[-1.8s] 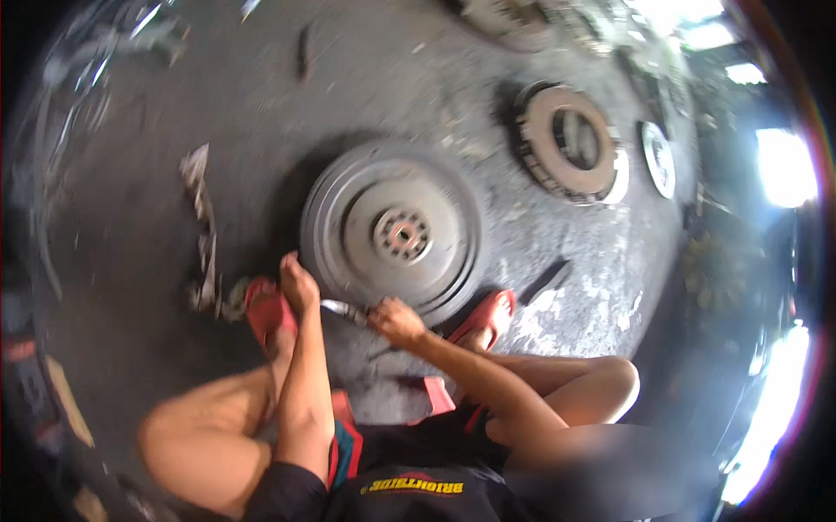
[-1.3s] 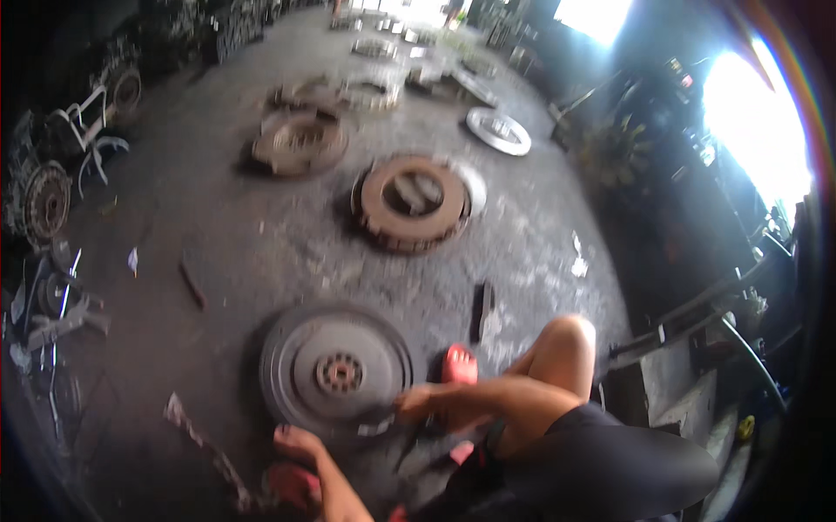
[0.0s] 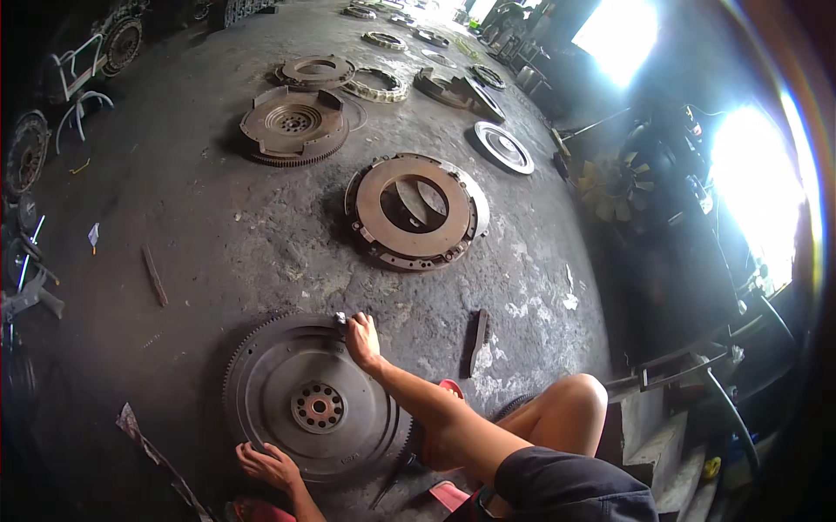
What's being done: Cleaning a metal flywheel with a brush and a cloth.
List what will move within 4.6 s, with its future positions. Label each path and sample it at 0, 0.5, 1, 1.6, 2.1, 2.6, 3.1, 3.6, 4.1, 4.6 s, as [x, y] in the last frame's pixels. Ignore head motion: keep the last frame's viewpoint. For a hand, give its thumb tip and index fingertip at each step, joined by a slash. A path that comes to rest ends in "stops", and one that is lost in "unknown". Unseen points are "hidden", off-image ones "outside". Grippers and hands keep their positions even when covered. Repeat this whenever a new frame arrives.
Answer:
small crumpled dirty cloth: [346, 320] [291, 310] [265, 321] [282, 313] [292, 321] [358, 323] [400, 372] [409, 406] [407, 412] [287, 432]
right hand: [347, 330]/[344, 326] [290, 321]/[289, 319] [262, 334]/[259, 330] [284, 333]/[283, 329] [305, 332]/[303, 327] [366, 331]/[360, 329] [409, 377]/[405, 373] [414, 416]/[411, 407] [413, 415]/[410, 411] [276, 423]/[276, 416]

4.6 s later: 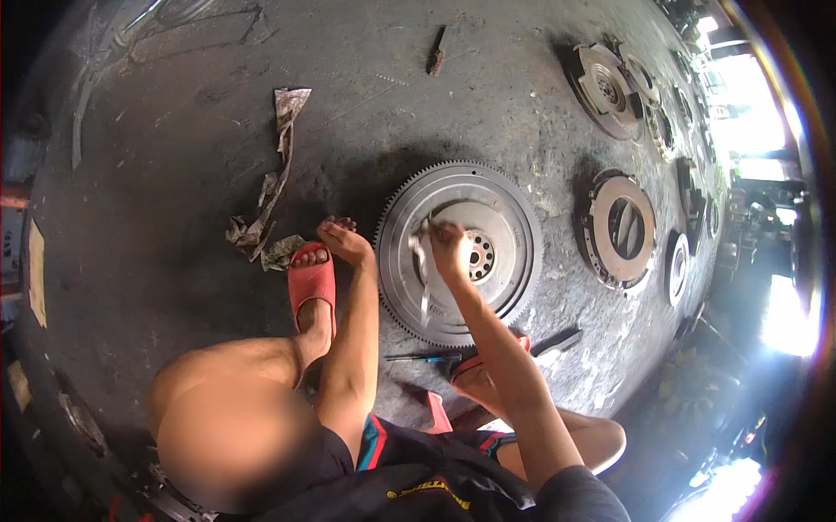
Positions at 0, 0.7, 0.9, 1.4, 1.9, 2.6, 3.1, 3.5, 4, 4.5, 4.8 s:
small crumpled dirty cloth: [423, 248] [386, 232] [387, 229] [416, 203] [387, 240] [423, 300] [435, 295] [445, 296] [438, 305] [441, 307] [445, 303]
left hand: [319, 223]/[329, 217] [322, 223]/[331, 217] [310, 226]/[321, 219] [338, 210]/[348, 206] [349, 202]/[350, 199] [396, 209]/[389, 212] [341, 95]/[320, 101] [367, 207]/[422, 124] [379, 226]/[392, 157] [407, 238]/[412, 196] [424, 264]/[427, 222]
right hand: [426, 234]/[430, 230] [383, 249]/[378, 235] [385, 246]/[379, 236] [419, 212]/[418, 200] [380, 259]/[380, 252] [417, 305]/[417, 303] [424, 306]/[426, 301] [441, 307]/[437, 302] [433, 314]/[433, 308] [449, 307]/[459, 298] [440, 307]/[455, 299]

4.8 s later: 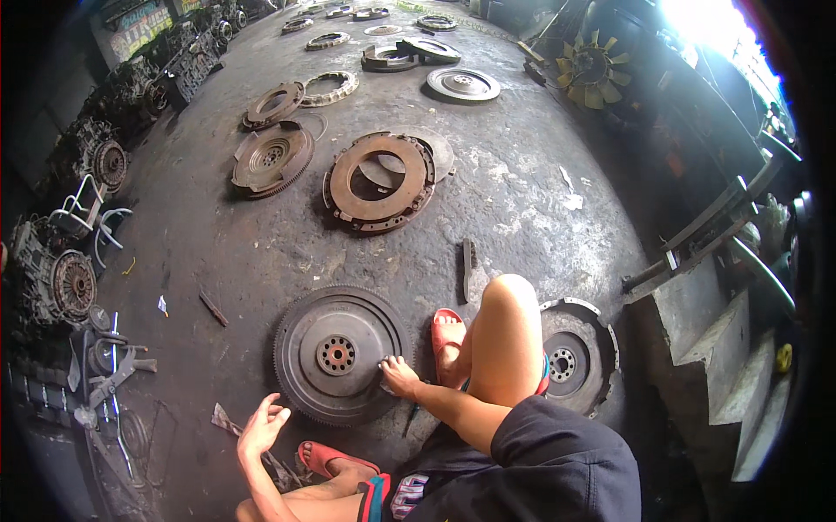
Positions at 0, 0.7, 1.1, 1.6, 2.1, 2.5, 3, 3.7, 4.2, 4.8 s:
small crumpled dirty cloth: [385, 375] [384, 381] [360, 370] [326, 373] [367, 279] [429, 254] [429, 256] [366, 335] [333, 315] [378, 353]
left hand: [286, 413]/[275, 396] [291, 432]/[280, 418] [318, 439]/[302, 420] [380, 480]/[364, 446] [367, 474]/[348, 444] [358, 459]/[344, 433] [321, 429]/[310, 413] [331, 430]/[320, 412] [346, 454]/[333, 429] [351, 463]/[335, 436]
right hand: [386, 380]/[385, 365] [396, 390]/[390, 383] [371, 371]/[365, 366] [339, 370]/[334, 368] [377, 277]/[375, 273] [436, 252]/[435, 249] [436, 253]/[433, 249] [374, 340]/[367, 332] [343, 315]/[339, 316] [392, 349]/[385, 352]

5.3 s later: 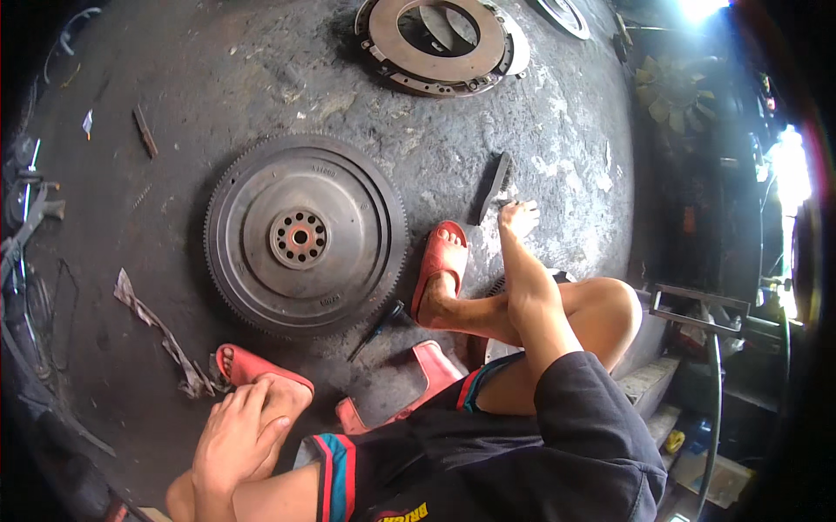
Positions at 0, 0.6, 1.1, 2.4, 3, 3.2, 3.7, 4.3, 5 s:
long dark wire brush: [495, 188] [439, 175] [338, 219] [348, 239] [350, 256] [309, 172] [333, 215] [273, 189] [285, 194]
left hand: [285, 424]/[263, 383] [243, 288]/[218, 281] [253, 297]/[233, 291] stops
right hand: [503, 195]/[524, 202] [445, 201]/[458, 191] [362, 244]/[354, 211] [372, 266]/[369, 233] [371, 284]/[370, 250] [338, 193]/[332, 163] [363, 236]/[355, 207] [312, 205]/[297, 182] [326, 205]/[309, 179]

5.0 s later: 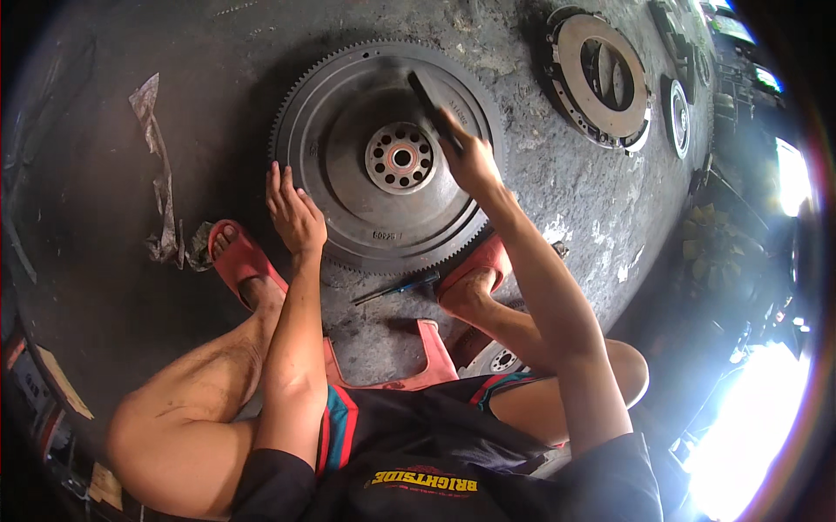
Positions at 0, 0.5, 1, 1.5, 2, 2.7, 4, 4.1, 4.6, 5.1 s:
long dark wire brush: [434, 111] [421, 114] [461, 140] [339, 187] [398, 232] [359, 183] [361, 163] [356, 120] [356, 132] [384, 95]
left hand: [297, 191]/[287, 170] [297, 189]/[288, 166] [301, 189]/[290, 166] [295, 190]/[281, 170] stops
right hand: [441, 145]/[441, 111] [461, 139]/[436, 112] [490, 162]/[468, 132] [352, 222]/[367, 192] [401, 256]/[413, 266] [370, 207]/[377, 227] [371, 200]/[378, 212] [364, 154]/[373, 176] [379, 154]/[396, 175] [393, 125]/[412, 148]

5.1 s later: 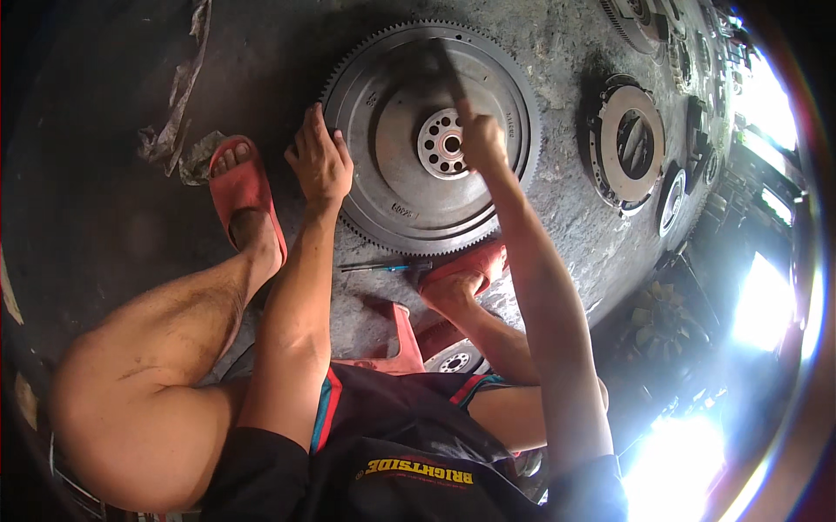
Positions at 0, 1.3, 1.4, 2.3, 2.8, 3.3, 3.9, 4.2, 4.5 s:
long dark wire brush: [452, 81] [507, 165] [463, 202] [421, 215] [418, 227] [407, 226] [445, 229] [442, 228] [357, 179]
left hand: [337, 134]/[318, 106] [330, 131]/[311, 104] [327, 133]/[309, 105] [326, 133]/[306, 108] [324, 130]/[305, 105] [321, 130]/[301, 106] [326, 130]/[307, 105] [328, 129]/[312, 105] [298, 115]/[306, 105]
right hand: [452, 111]/[453, 139] [489, 189]/[514, 170] [443, 227]/[471, 209] [441, 232]/[461, 224] [437, 248]/[452, 247] [438, 242]/[459, 246] [463, 240]/[485, 244] [462, 240]/[486, 243] [368, 201]/[381, 230]

